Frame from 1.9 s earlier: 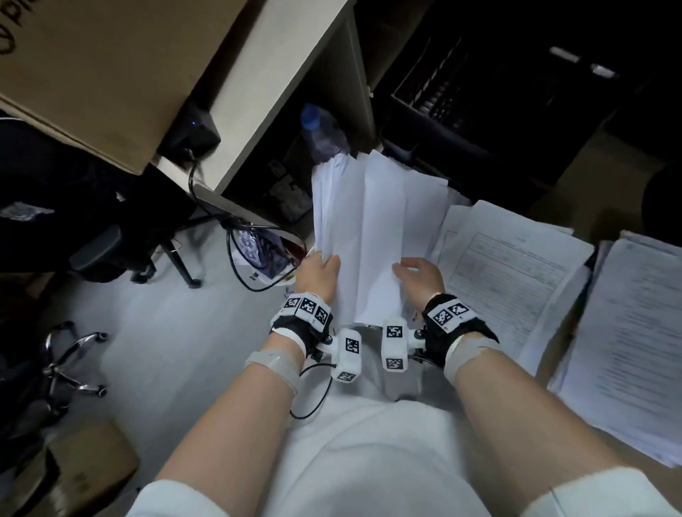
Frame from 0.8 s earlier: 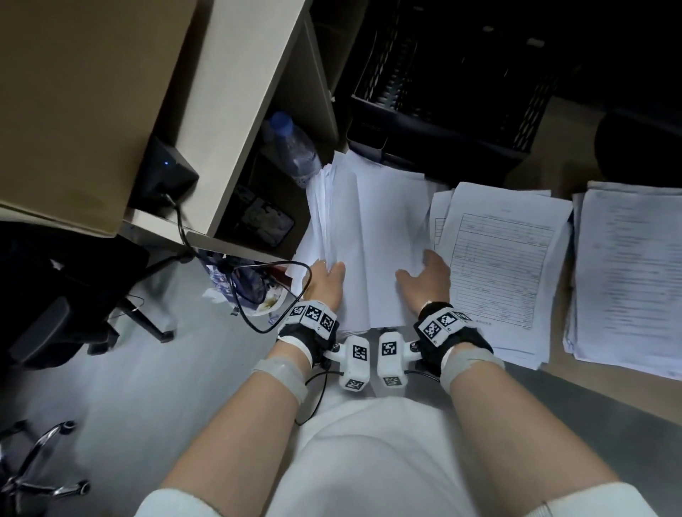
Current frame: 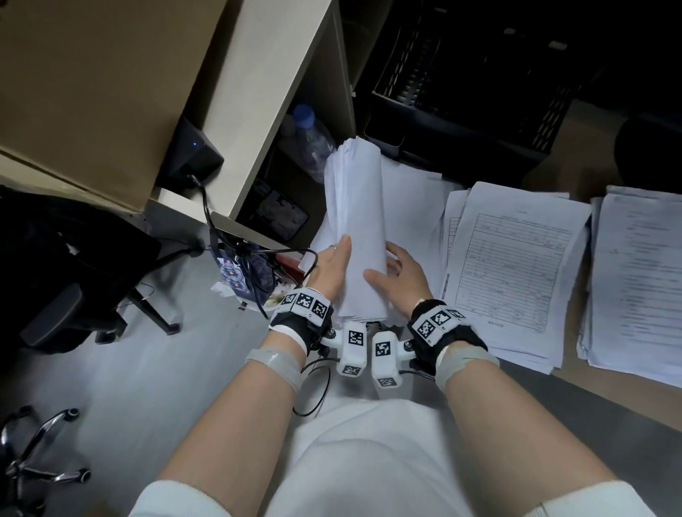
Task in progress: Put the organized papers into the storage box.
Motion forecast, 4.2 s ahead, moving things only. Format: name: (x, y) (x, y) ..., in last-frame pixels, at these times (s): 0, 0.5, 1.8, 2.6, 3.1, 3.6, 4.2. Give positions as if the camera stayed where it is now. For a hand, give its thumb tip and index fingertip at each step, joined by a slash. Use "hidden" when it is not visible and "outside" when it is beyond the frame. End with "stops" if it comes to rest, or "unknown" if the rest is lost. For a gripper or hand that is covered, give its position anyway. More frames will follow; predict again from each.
bundle of white papers: (358, 224) (368, 225) (376, 228) (381, 229) (373, 227) (368, 224) (360, 224)
left hand: (347, 236)/(348, 256) (361, 238)/(367, 254) (367, 248)/(372, 261) (390, 254)/(383, 265) (383, 252)/(380, 260) (359, 244)/(348, 260) (348, 247)/(332, 258)
right hand: (364, 273)/(383, 244) (376, 246)/(388, 230) (365, 277)/(388, 242) (394, 258)/(384, 272) (395, 264)/(401, 271) (393, 257)/(407, 237) (406, 260)/(407, 270)

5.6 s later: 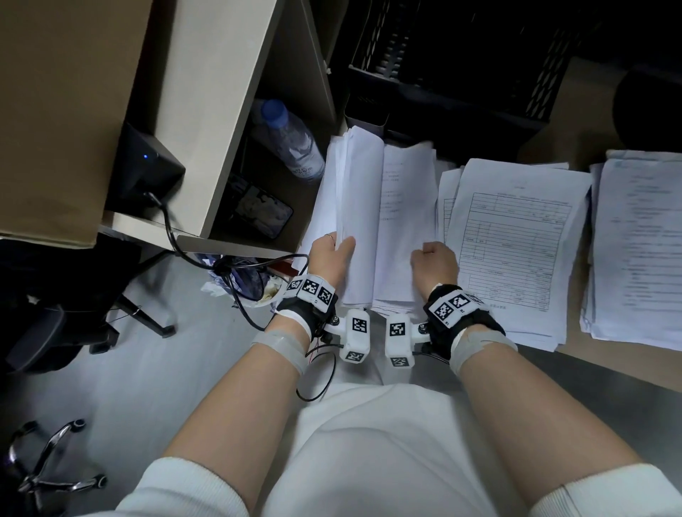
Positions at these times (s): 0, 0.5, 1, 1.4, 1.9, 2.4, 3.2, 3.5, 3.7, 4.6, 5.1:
bundle of white papers: (359, 213) (362, 214) (362, 216) (362, 214) (363, 214) (361, 208) (358, 191) (472, 158) (628, 177) outside outside
printed text sheet: (407, 219) (410, 211) (409, 218) (409, 215) (408, 214) (407, 211) (400, 202) (527, 164) (669, 184) outside outside
left hand: (353, 240)/(356, 248) (361, 236)/(361, 245) (350, 241)/(353, 241) (348, 239)/(353, 242) (348, 238)/(353, 241) (350, 235)/(354, 245) (367, 226)/(366, 232) (477, 209)/(476, 213) (633, 223)/(616, 223) outside/(670, 242) outside
right hand: (416, 251)/(416, 247) (360, 260)/(376, 230) (418, 251)/(439, 229) (415, 248)/(424, 224) (415, 240)/(436, 229) (420, 231)/(428, 229) (408, 231)/(404, 224) (520, 214)/(508, 206) (665, 225)/(646, 220) outside outside

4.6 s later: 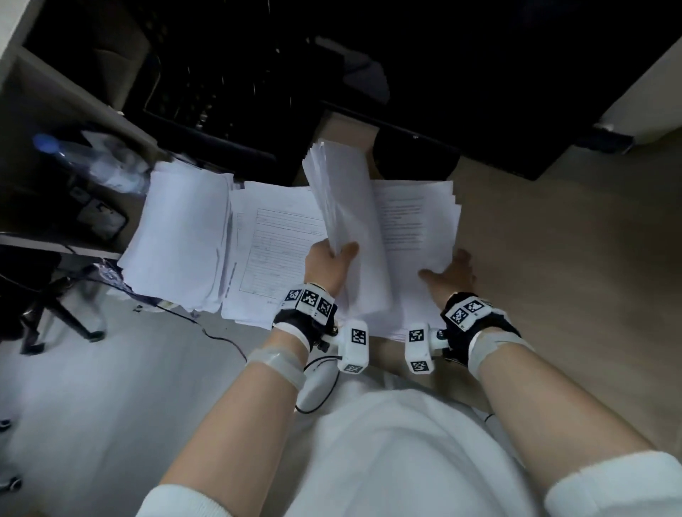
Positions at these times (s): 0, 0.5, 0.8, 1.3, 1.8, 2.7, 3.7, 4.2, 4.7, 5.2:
bundle of white papers: (351, 224) (398, 226) (394, 224) (396, 224) (396, 222) (376, 220) (368, 227) (388, 238) (388, 241) (353, 223)
printed text sheet: (416, 245) (427, 234) (427, 234) (427, 234) (427, 234) hidden hidden hidden hidden hidden
printed sheet with heading: hidden hidden hidden hidden hidden hidden (417, 255) (416, 240) stops
left hand: (354, 245)/(348, 249) (395, 233)/(400, 247) (401, 240)/(401, 253) (402, 245)/(401, 260) (404, 242)/(392, 265) (369, 232)/(369, 245) (358, 243)/(361, 254) (381, 256)/(387, 268) (386, 271)/(385, 271) (348, 259)/(346, 249)
right hand: (422, 274)/(452, 256) (393, 270)/(412, 244) (411, 260)/(407, 254) (403, 271)/(407, 255) (400, 271)/(407, 253) (425, 291)/(427, 301) (421, 283)/(427, 290) (389, 276)/(398, 258) (425, 281)/(423, 291) (435, 283)/(438, 285)

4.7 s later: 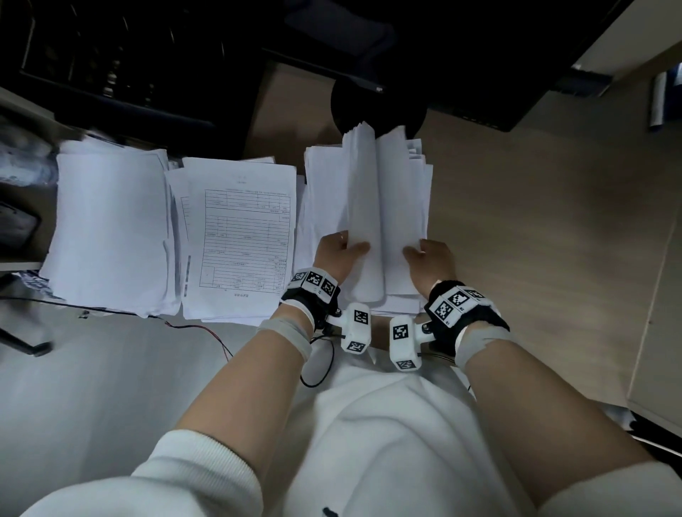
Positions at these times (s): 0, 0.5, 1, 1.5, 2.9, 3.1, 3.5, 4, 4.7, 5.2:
bundle of white papers: (364, 211) (324, 195) (117, 211) outside (138, 188) (146, 176) (25, 142) outside outside outside
blank white sheet: (400, 211) (390, 208) (324, 136) (189, 188) (138, 210) (138, 210) (138, 210) (138, 210) (138, 210) hidden
blank white sheet: hidden hidden hidden hidden hidden hidden hidden hidden (180, 144) (168, 223)
sheet with printed table: hidden hidden hidden hidden hidden hidden hidden hidden (3, 150) outside
left hand: (366, 244)/(364, 244) (323, 237)/(320, 225) (166, 266)/(157, 250) outside (141, 231)/(165, 247) (140, 226)/(178, 241) (55, 179)/(107, 208) (2, 170)/(43, 180) (10, 201)/(40, 204) outside
right hand: (407, 250)/(406, 261) (417, 250)/(419, 251) (348, 232)/(349, 223) (181, 254)/(183, 257) (178, 209)/(185, 191) (212, 214)/(206, 172) (45, 242)/(116, 140) (15, 213)/(46, 146) (132, 199)/(132, 199) (148, 258)/(151, 262)

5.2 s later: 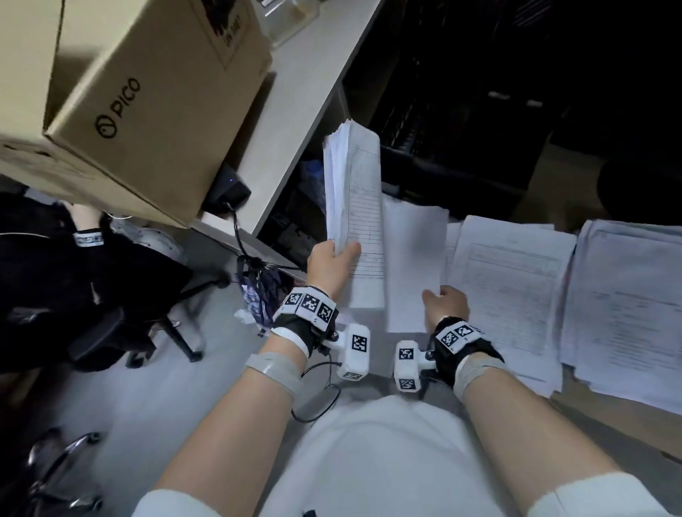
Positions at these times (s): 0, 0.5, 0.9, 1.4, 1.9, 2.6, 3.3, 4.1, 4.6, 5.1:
bundle of white papers: (356, 211) (385, 218) (451, 209) (508, 215) (524, 208) (451, 211) (480, 255) (546, 244) (544, 233) (510, 228)
blank white sheet: (413, 267) (369, 257) stops
sheet with printed table: (365, 213) (393, 221) (464, 211) (545, 222) (584, 222) (553, 255) (538, 291) (614, 271) stops
sheet with printed table: hidden hidden hidden hidden hidden (460, 213) (490, 257) (558, 246) (558, 236) (583, 241)
left hand: (358, 242)/(352, 260) (384, 250)/(378, 262) (430, 228)/(442, 250) (523, 257)/(514, 272) (549, 237)/(525, 251) (450, 229)/(447, 243) (474, 280)/(469, 288) (533, 266)/(537, 282) (536, 253)/(553, 278) (508, 275)/(504, 276)
right hand: (429, 292)/(434, 296) (406, 264)/(424, 248) (482, 259)/(484, 248) (514, 300)/(520, 257) (560, 273)/(565, 268) (536, 291)/(546, 298) (531, 334)/(579, 327) (566, 298)/(572, 282) (537, 306)/(553, 257) (599, 289)/(586, 301)

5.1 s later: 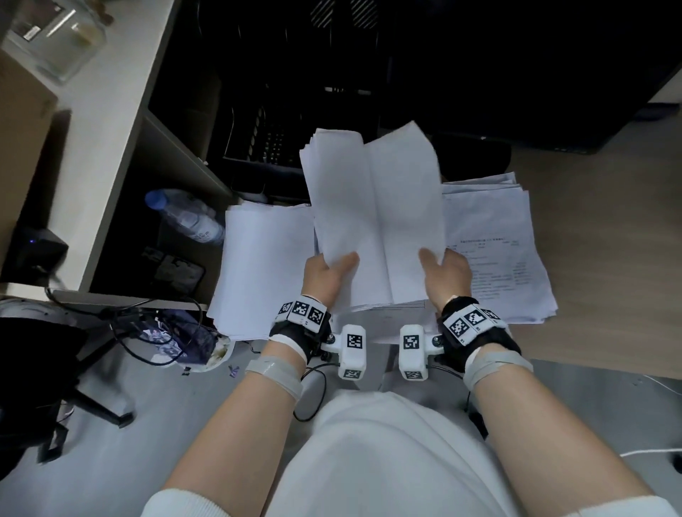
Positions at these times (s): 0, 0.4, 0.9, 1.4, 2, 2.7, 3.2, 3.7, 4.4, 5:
bundle of white papers: (345, 215) (308, 207) (289, 230) (312, 246) (340, 269) (367, 213) (368, 229) (215, 192) (328, 215) (411, 212)
sheet with printed table: (407, 211) (429, 209) (379, 264) (386, 252) stops
blank white sheet: hidden hidden hidden hidden hidden hidden (428, 243) (295, 257) (261, 263) (261, 263)
left hand: (355, 257)/(354, 258) (320, 246)/(319, 246) (293, 265)/(291, 265) (305, 256)/(325, 265) (339, 283)/(357, 293) (382, 271)/(382, 271) (366, 275)/(365, 273) (235, 247)/(236, 249) (321, 260)/(310, 259) (391, 230)/(380, 255)
right hand: (423, 248)/(422, 260) (418, 268)/(415, 256) (336, 302)/(349, 279) (323, 300)/(347, 252) (369, 325)/(376, 278) (360, 285)/(387, 257) (437, 294)/(430, 298) (335, 289)/(339, 302) (325, 238)/(337, 235) (440, 237)/(420, 244)

